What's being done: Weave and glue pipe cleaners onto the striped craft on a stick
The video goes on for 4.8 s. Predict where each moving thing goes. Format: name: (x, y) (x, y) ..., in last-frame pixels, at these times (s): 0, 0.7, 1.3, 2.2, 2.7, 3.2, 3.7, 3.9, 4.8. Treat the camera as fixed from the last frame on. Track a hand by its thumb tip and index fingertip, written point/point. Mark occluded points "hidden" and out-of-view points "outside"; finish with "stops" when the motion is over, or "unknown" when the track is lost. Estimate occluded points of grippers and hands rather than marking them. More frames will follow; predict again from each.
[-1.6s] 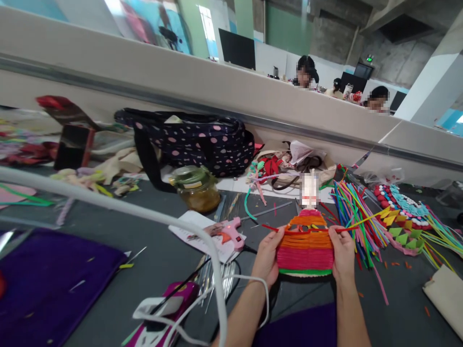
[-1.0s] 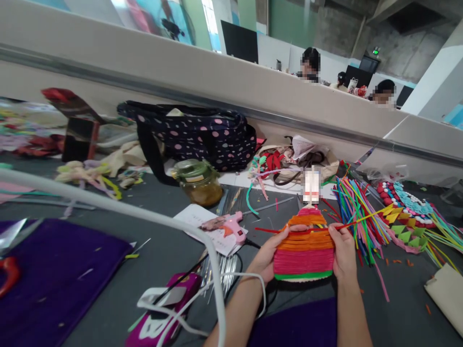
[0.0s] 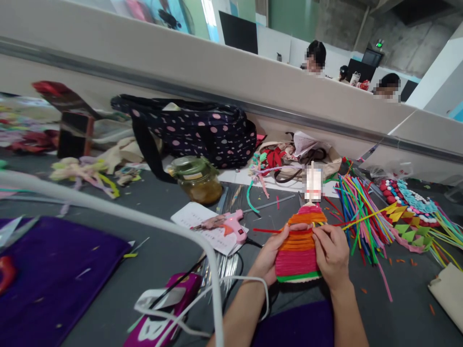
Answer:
striped pipe-cleaner craft on a stick: (300, 249) (299, 249) (301, 249) (309, 249) (311, 246) stops
red pipe cleaner: (300, 229) (299, 228) (300, 229) (307, 230) (309, 229) (313, 229) stops
left hand: (291, 226)/(303, 223) (289, 225)/(303, 223) (286, 225)/(301, 219) (295, 228)/(301, 221) (289, 224)/(289, 222) (288, 225)/(288, 222) (288, 224)/(287, 221) (286, 224)/(286, 222) (285, 223)/(283, 223)
right hand: (319, 237)/(311, 230) (320, 237)/(313, 228) (328, 237)/(325, 231) (336, 228)/(336, 232) stops

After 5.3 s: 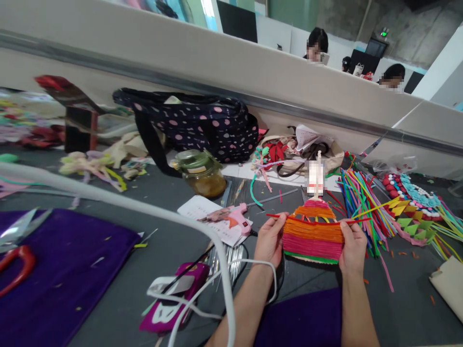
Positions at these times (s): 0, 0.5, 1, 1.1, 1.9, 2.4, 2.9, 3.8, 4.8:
striped pipe-cleaner craft on a stick: (313, 236) (310, 236) (311, 235) (311, 235) (313, 237) (310, 240) (302, 238) (302, 239) (304, 244)
red pipe cleaner: (318, 224) (322, 225) (326, 225) (328, 225) (326, 222) (321, 224) (307, 219) (304, 220) (305, 223)
left hand: (288, 215)/(287, 215) (285, 213)/(273, 216) (289, 215)/(288, 211) (291, 217)/(291, 213) (293, 221)/(292, 217) (294, 222)/(292, 219) (294, 220)/(293, 219) (300, 224)/(298, 221) (302, 226)/(301, 222)
right hand: (342, 223)/(341, 224) (341, 225)/(340, 225) (341, 228)/(339, 227) (342, 228)/(340, 227) (346, 222)/(342, 223) (339, 220)/(337, 224) (320, 224)/(317, 221) (313, 225)/(306, 221) (315, 227)/(311, 228)

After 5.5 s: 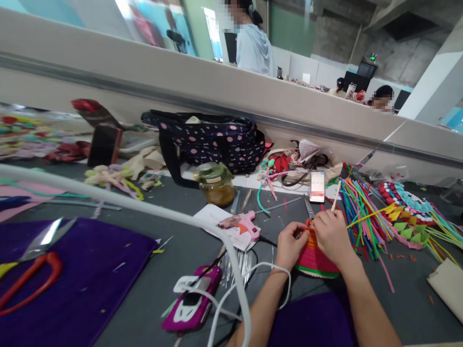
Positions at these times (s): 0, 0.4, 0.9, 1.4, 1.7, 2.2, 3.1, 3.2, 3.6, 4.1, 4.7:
striped pipe-cleaner craft on a stick: (313, 252) (319, 251) (318, 249) (313, 250) (313, 248) (314, 247) (315, 237) (318, 237) (325, 241) stops
red pipe cleaner: (309, 227) hidden hidden hidden hidden hidden (317, 223) (320, 223) (326, 227) stops
left hand: (307, 232)/(308, 231) (308, 235)/(309, 234) (307, 231)/(305, 229) (306, 230)/(300, 227) (304, 230)/(299, 227) (305, 229)/(303, 224) (297, 225)/(296, 220) (298, 225)/(297, 220) (306, 234)/(308, 227) (306, 229)/(307, 227) (306, 225)/(306, 224)
right hand: (314, 225)/(313, 228) (309, 218)/(308, 220) (305, 215)/(302, 214) (307, 225)/(303, 227) (307, 224)/(305, 226) (313, 217)/(311, 218) (345, 234)/(345, 233) (344, 231)/(343, 231) (348, 222)/(345, 224) stops

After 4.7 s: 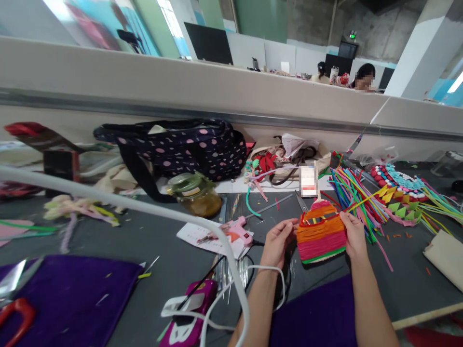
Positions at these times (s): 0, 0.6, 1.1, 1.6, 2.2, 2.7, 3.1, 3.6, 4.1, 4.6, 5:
striped pipe-cleaner craft on a stick: (320, 234) (319, 235) (319, 237) (311, 236) (308, 243) (316, 249) (315, 247) (313, 248) (310, 238) (313, 231) (316, 230)
red pipe cleaner: (318, 222) (318, 223) (317, 223) (308, 226) (306, 228) hidden hidden hidden hidden hidden hidden
left hand: (296, 224)/(298, 222) (301, 228)/(300, 224) (304, 231)/(305, 230) (303, 230)/(305, 230) (306, 232)/(303, 230) (306, 234)/(307, 233) (306, 233)/(305, 232) (305, 232)/(304, 231) (300, 228)/(297, 221) (300, 225)/(300, 219) (303, 221)/(302, 219)
right hand: (341, 214)/(339, 215) (339, 216)/(338, 221) (337, 213)/(335, 217) (318, 226)/(316, 225) (313, 231)/(311, 234) (304, 222)/(306, 225) (303, 216)/(302, 219) (305, 226)/(304, 226) (313, 224)/(310, 226) (306, 227)/(307, 215) (307, 224)/(304, 216)

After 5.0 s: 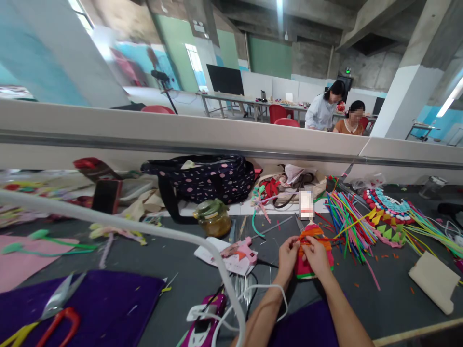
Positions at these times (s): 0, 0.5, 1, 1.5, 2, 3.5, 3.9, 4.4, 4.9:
striped pipe-cleaner craft on a stick: (313, 250) (314, 248) (313, 249) (315, 265) (309, 266) (302, 208) (307, 210) (314, 211) (318, 213)
left hand: (301, 242)/(301, 239) (304, 242)/(303, 240) (303, 243)/(302, 241) (305, 247)/(305, 245) (305, 244)/(304, 245) (270, 216)/(273, 214) (301, 230)/(296, 219) (305, 236)/(301, 234) (310, 239)/(307, 241)
right hand: (305, 245)/(303, 237) (306, 242)/(303, 241) (305, 241)/(304, 244) (306, 236)/(307, 239) (307, 245)/(303, 242) (320, 201)/(324, 204) (327, 209)/(327, 213) (330, 226)/(334, 211) (334, 229)/(341, 216)

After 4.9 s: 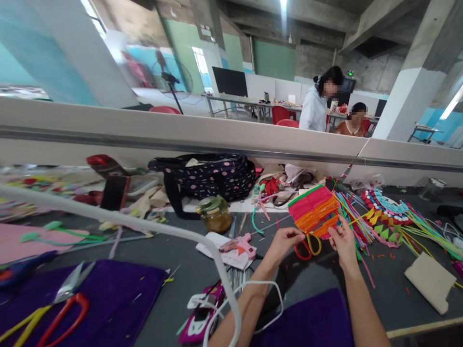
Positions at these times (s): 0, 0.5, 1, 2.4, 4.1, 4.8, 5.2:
striped pipe-cleaner craft on a stick: (315, 211) (317, 211) (318, 212) (314, 243) (305, 243) (308, 238) (307, 230)
left hand: (306, 236)/(303, 238) (304, 231)/(302, 234) (301, 229)/(302, 231) (300, 253)/(299, 259) (298, 251)/(293, 256) (299, 245)/(298, 250) (297, 236)/(294, 236)
right hand: (330, 226)/(337, 214) (331, 229)/(340, 216) (327, 230)/(334, 220) (319, 263)/(323, 260) (309, 248)/(305, 246) (304, 250)/(302, 252) (308, 241)/(304, 242)

